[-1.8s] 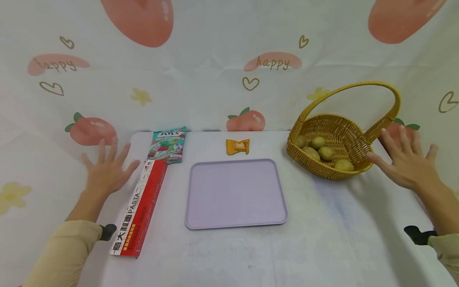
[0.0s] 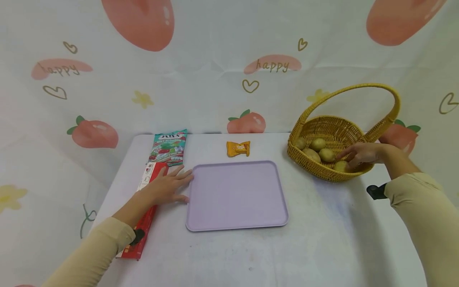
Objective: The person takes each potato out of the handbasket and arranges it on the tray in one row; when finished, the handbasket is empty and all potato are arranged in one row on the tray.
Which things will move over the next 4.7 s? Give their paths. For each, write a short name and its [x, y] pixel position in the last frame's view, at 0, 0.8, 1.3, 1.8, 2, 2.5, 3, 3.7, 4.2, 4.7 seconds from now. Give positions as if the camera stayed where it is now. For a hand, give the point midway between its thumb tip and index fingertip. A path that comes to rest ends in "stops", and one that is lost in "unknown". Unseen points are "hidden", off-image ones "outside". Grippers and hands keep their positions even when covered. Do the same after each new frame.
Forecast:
oval yellow potato: [342, 167] [344, 164] [321, 158] [265, 160] [246, 163] [213, 171] [202, 170] stops
right hand: [341, 165] [342, 162] [319, 154] [264, 158] [245, 161] [211, 170] [200, 167] [237, 168] [314, 154] [331, 147]

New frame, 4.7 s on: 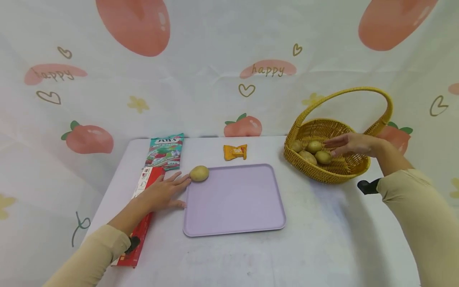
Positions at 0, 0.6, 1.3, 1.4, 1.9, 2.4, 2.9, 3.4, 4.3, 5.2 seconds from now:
round yellow potato: [323, 157] [323, 157] [321, 158] [321, 159] [321, 159] [328, 155] [312, 151] [269, 159] [228, 171] [220, 172]
right hand: [327, 149] [324, 153] [324, 157] [326, 157] [324, 159] [329, 155] [312, 152] [268, 160] [228, 171] [224, 171]

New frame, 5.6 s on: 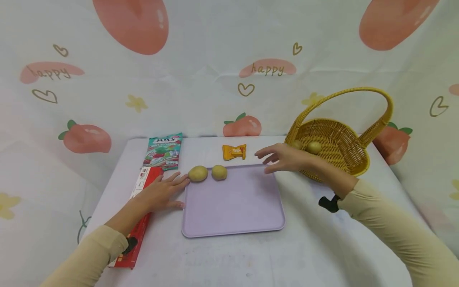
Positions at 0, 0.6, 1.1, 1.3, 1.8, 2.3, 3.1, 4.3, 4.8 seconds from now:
small yellow potato: [313, 147] [313, 147] [313, 147] [313, 147] [313, 147] [310, 147] [317, 143] [253, 168] [236, 174]
right hand: [258, 165] [311, 140] [314, 140] [315, 140] [312, 144] [311, 144] [315, 140] [251, 167] [233, 174]

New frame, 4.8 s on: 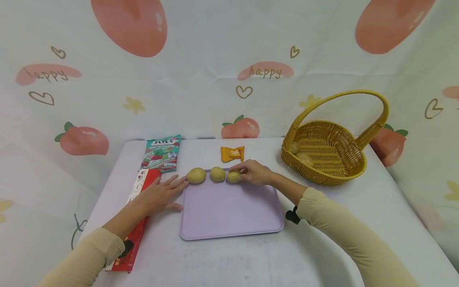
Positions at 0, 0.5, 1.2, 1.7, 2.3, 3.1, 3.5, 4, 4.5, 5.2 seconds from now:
large brownish potato: [304, 160] [304, 160] [304, 160] [304, 160] [304, 160] [305, 160] [308, 160] [320, 154] [307, 158] [261, 175]
right hand: [231, 176] [231, 171] [258, 165] [303, 152] [312, 155] [304, 157] [308, 157] [318, 149] [305, 153] [258, 171]

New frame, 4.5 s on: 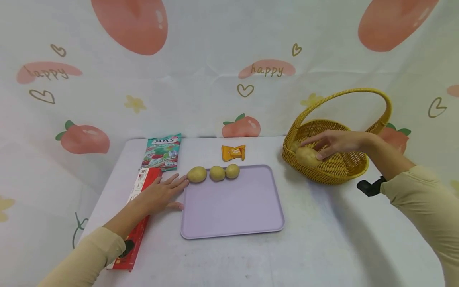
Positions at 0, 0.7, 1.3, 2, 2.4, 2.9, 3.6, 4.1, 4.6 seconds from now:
large brownish potato: [308, 157] [262, 174] [249, 174] stops
oblong yellow-brown potato: [296, 147] [296, 147] [296, 147] [296, 147] [296, 147] [296, 147] [296, 148] [298, 148] [307, 151]
right hand: [307, 152] [260, 171] [247, 170] [286, 160] [298, 150] [298, 141] [294, 145] [297, 149] [308, 145]

